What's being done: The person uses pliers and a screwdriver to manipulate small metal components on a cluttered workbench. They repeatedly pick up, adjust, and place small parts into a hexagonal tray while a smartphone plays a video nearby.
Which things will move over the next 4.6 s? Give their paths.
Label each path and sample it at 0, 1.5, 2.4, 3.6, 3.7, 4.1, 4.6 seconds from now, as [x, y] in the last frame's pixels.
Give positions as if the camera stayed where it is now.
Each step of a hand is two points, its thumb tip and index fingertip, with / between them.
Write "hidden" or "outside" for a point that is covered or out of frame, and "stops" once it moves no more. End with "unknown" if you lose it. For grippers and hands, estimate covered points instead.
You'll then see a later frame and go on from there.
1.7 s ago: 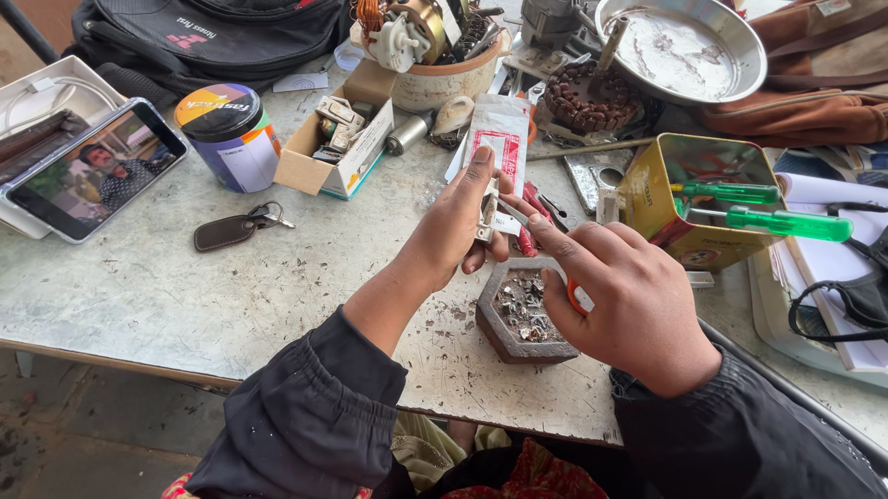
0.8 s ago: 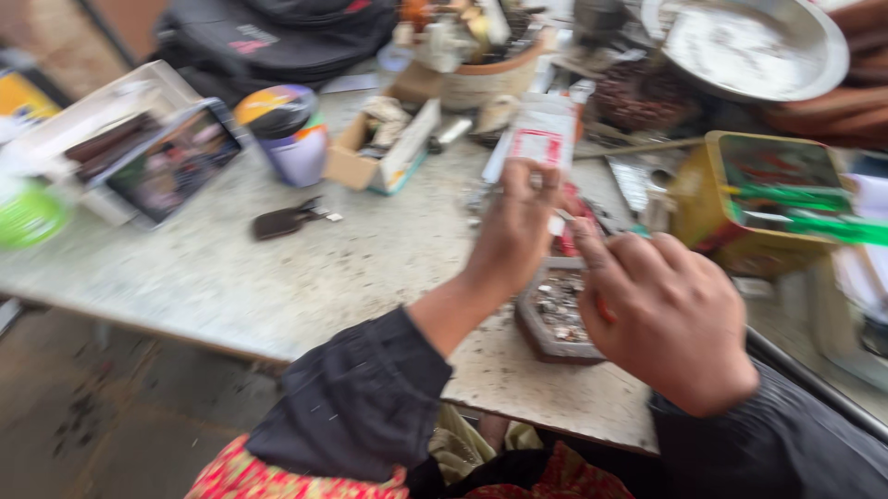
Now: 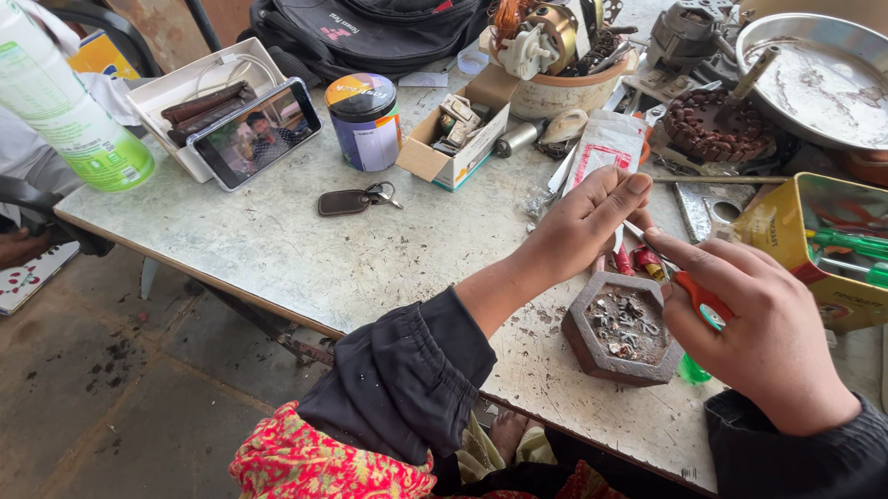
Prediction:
orange-handled scissors: [690, 288] [675, 302] [699, 291] [668, 305] [660, 305] [658, 318] [671, 331]
white switch housing: hidden [628, 219] [630, 223] [622, 245] [624, 244] [603, 243] [612, 225]
left hand: [634, 185]/[642, 205] [639, 188]/[661, 184] [640, 187]/[667, 226] [623, 177]/[633, 168] [615, 175]/[636, 170] [573, 165]/[592, 172] [571, 189]/[621, 207]
right hand: [672, 293]/[650, 232] [655, 297]/[634, 235] [684, 308]/[657, 255] [657, 317]/[661, 250] [650, 321]/[652, 250] [641, 331]/[647, 253] [659, 345]/[657, 270]

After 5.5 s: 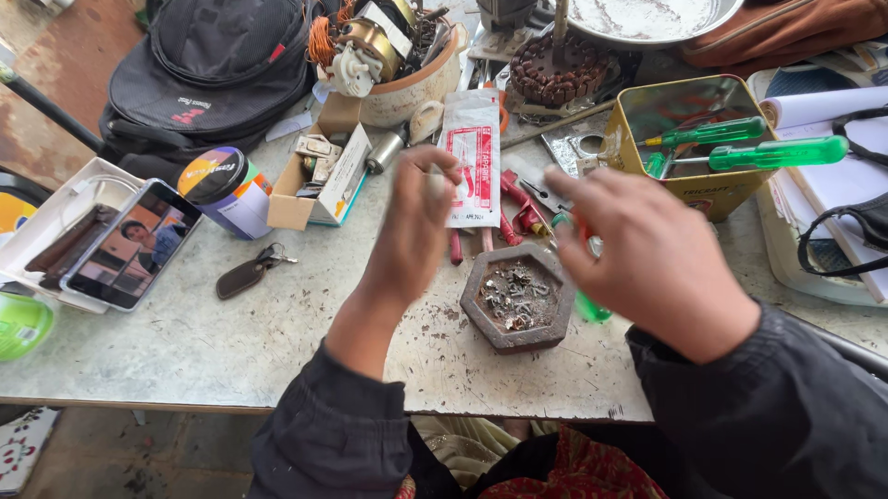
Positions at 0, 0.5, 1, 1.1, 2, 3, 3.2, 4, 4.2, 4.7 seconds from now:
orange-handled scissors: [580, 229] [578, 228] [528, 281] [529, 287] [532, 289] [558, 215] [546, 215] [545, 208] stops
white switch housing: [437, 217] [450, 212] [449, 214] [458, 219] [455, 210] [454, 178] [501, 209] [502, 196] [502, 205] [502, 226]
small white switch rocker: hidden hidden hidden hidden hidden hidden hidden [482, 228] [474, 214] [463, 200]
left hand: [441, 187]/[455, 170] [426, 171]/[484, 206] [422, 177]/[479, 196] [438, 181]/[486, 200] [436, 178]/[479, 193] [432, 180]/[447, 147] [485, 213]/[500, 180] [469, 211]/[497, 198] [469, 214]/[489, 181] [467, 205]/[477, 178]
right hand: [572, 230]/[561, 175] [564, 237]/[546, 182] [519, 277]/[472, 225] [521, 278]/[471, 227] [521, 285]/[485, 232] [534, 229]/[524, 164] [509, 233]/[508, 168] [526, 219]/[506, 184] [533, 208]/[511, 177] [541, 227]/[515, 187]

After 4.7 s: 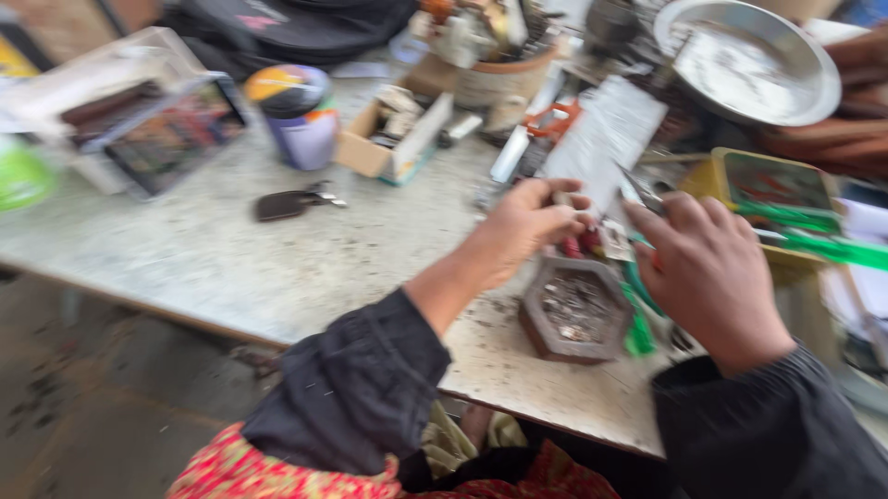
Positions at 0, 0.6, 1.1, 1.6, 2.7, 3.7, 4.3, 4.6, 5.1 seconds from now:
orange-handled scissors: [655, 236] [665, 234] [670, 238] [666, 238] [677, 237] [661, 243] [635, 227] [722, 215] [665, 236]
white switch housing: [612, 240] [612, 240] [612, 240] [612, 240] [612, 240] [612, 240] [545, 161] [509, 118] [507, 130]
small white switch rocker: [562, 202] [595, 272] [592, 231] hidden [624, 222] [527, 214] [558, 209] [576, 206] [611, 201]
left hand: [569, 209]/[581, 186] [596, 285]/[619, 269] [590, 227]/[613, 212] [600, 232]/[626, 220] [605, 231]/[627, 215] [515, 225]/[544, 205] [535, 204]/[551, 175] [506, 133]/[515, 101] [565, 216]/[586, 180]
right hand: [642, 253]/[631, 208] [645, 244]/[636, 189] [650, 239]/[635, 200] [623, 255]/[616, 230] [633, 256]/[633, 241] [645, 242]/[633, 223] [616, 231]/[617, 220] [697, 196]/[698, 194] [629, 216]/[631, 205]

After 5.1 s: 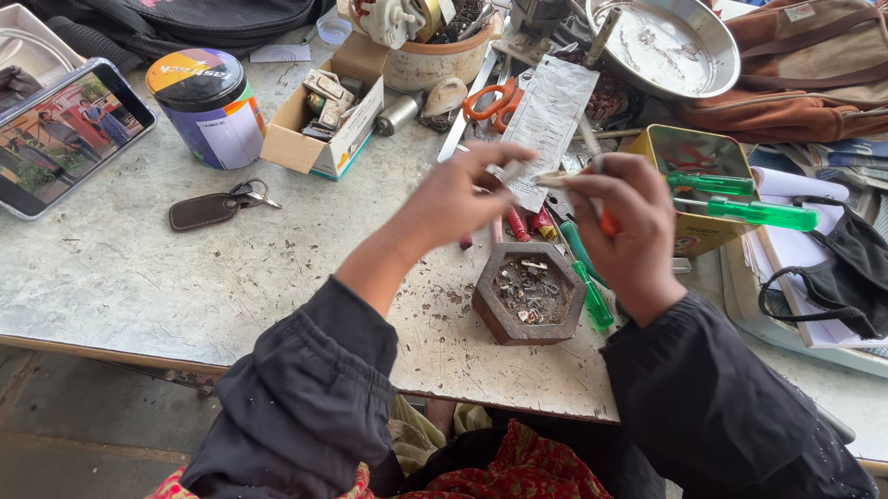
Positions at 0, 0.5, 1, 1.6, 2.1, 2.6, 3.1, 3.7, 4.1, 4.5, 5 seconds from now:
orange-handled scissors: [608, 211] [619, 203] [589, 236] [598, 248] [610, 239] [605, 248] [587, 258] stops
small white switch rocker: [552, 179] [472, 162] [394, 146] stops
small metal terminal piece: hidden hidden hidden [549, 241] [564, 220] [565, 221] [563, 226] [564, 219] [569, 215] [581, 209] [577, 206]
left hand: [511, 197]/[529, 160] [441, 138]/[435, 123] [529, 274]/[537, 260] [545, 235]/[549, 227] [550, 225]/[553, 213] [551, 221]/[557, 216] [552, 221]/[561, 215] [552, 216]/[564, 205] [558, 222]/[567, 205] [564, 221]/[570, 204] [566, 218]/[567, 199]
right hand: [573, 193]/[574, 182] [577, 197]/[583, 166] [573, 236]/[572, 215] [556, 252]/[565, 233] [570, 233]/[578, 212] [567, 239]/[574, 226] [584, 227]/[575, 219] [576, 227]/[576, 210] [589, 228]/[578, 204] [589, 219]/[592, 195] [586, 212]/[572, 198]

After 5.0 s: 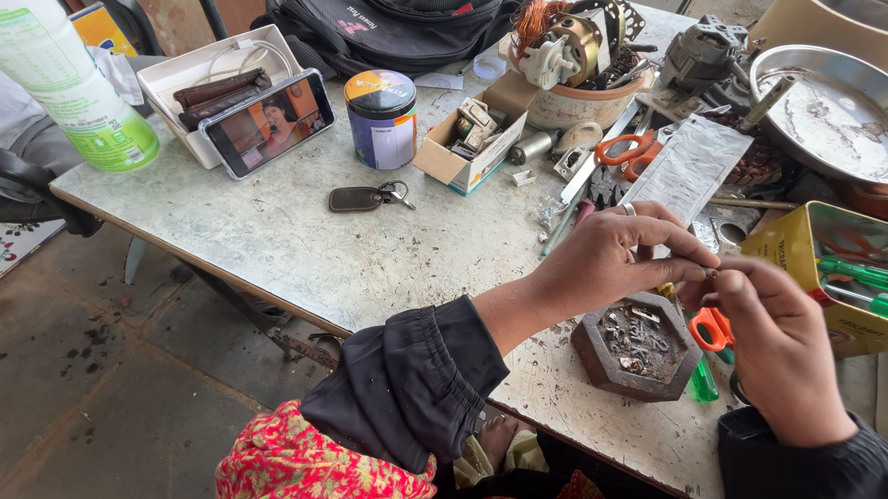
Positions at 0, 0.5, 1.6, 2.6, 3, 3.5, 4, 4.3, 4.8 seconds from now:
small metal terminal piece: [712, 273] [709, 272] [712, 273] [695, 269] [691, 274] [690, 278] [697, 281] [690, 289] [696, 285]
left hand: [698, 283]/[704, 264] [695, 282]/[708, 258] [696, 279]/[708, 260] [685, 270]/[695, 257] [682, 274]/[694, 259] [677, 279]/[691, 263] [677, 279]/[692, 266] [679, 283]/[692, 274] [684, 276]/[692, 269]
right hand: [719, 282]/[704, 264] [719, 285]/[712, 270] [724, 285]/[718, 268] [711, 287]/[690, 275] [707, 291]/[705, 272] [694, 294]/[710, 279] [715, 294]/[716, 276] [708, 299]/[708, 283] [728, 287]/[704, 275]

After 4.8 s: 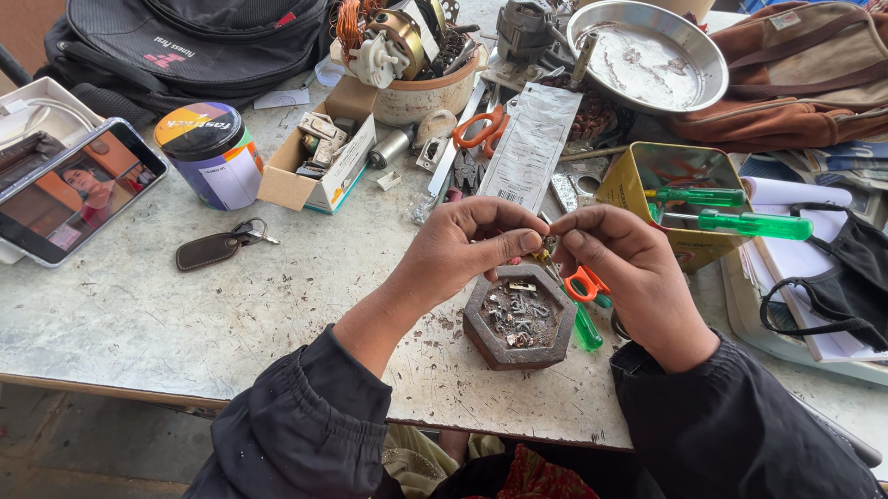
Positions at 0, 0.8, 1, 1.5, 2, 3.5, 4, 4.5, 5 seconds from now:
orange-handled scissors: [581, 279] [581, 277] [581, 271] [576, 259] [576, 259] [727, 154] [684, 189] [684, 189] hidden
small metal terminal piece: [549, 243] [512, 206] [476, 171] hidden hidden hidden hidden hidden hidden
teal-handled pliers: [599, 295] [599, 295] [599, 295] [599, 295] [599, 295] [599, 295] [599, 295] [553, 256] [643, 199]
left hand: [533, 239]/[542, 229] [497, 202]/[506, 192] [468, 180]/[477, 160] [405, 173]/[421, 149] [404, 150]/[416, 137] [436, 187]/[451, 161] [472, 172]/[493, 183] [487, 187]/[504, 184] [494, 198]/[502, 183]
right hand: [576, 237]/[557, 230] [583, 263]/[588, 252] [577, 281]/[582, 260] [613, 238]/[613, 227] [601, 278]/[607, 268] [751, 175]/[745, 161] [599, 245]/[590, 232] [580, 235]/[591, 229] [674, 177]/[671, 155]

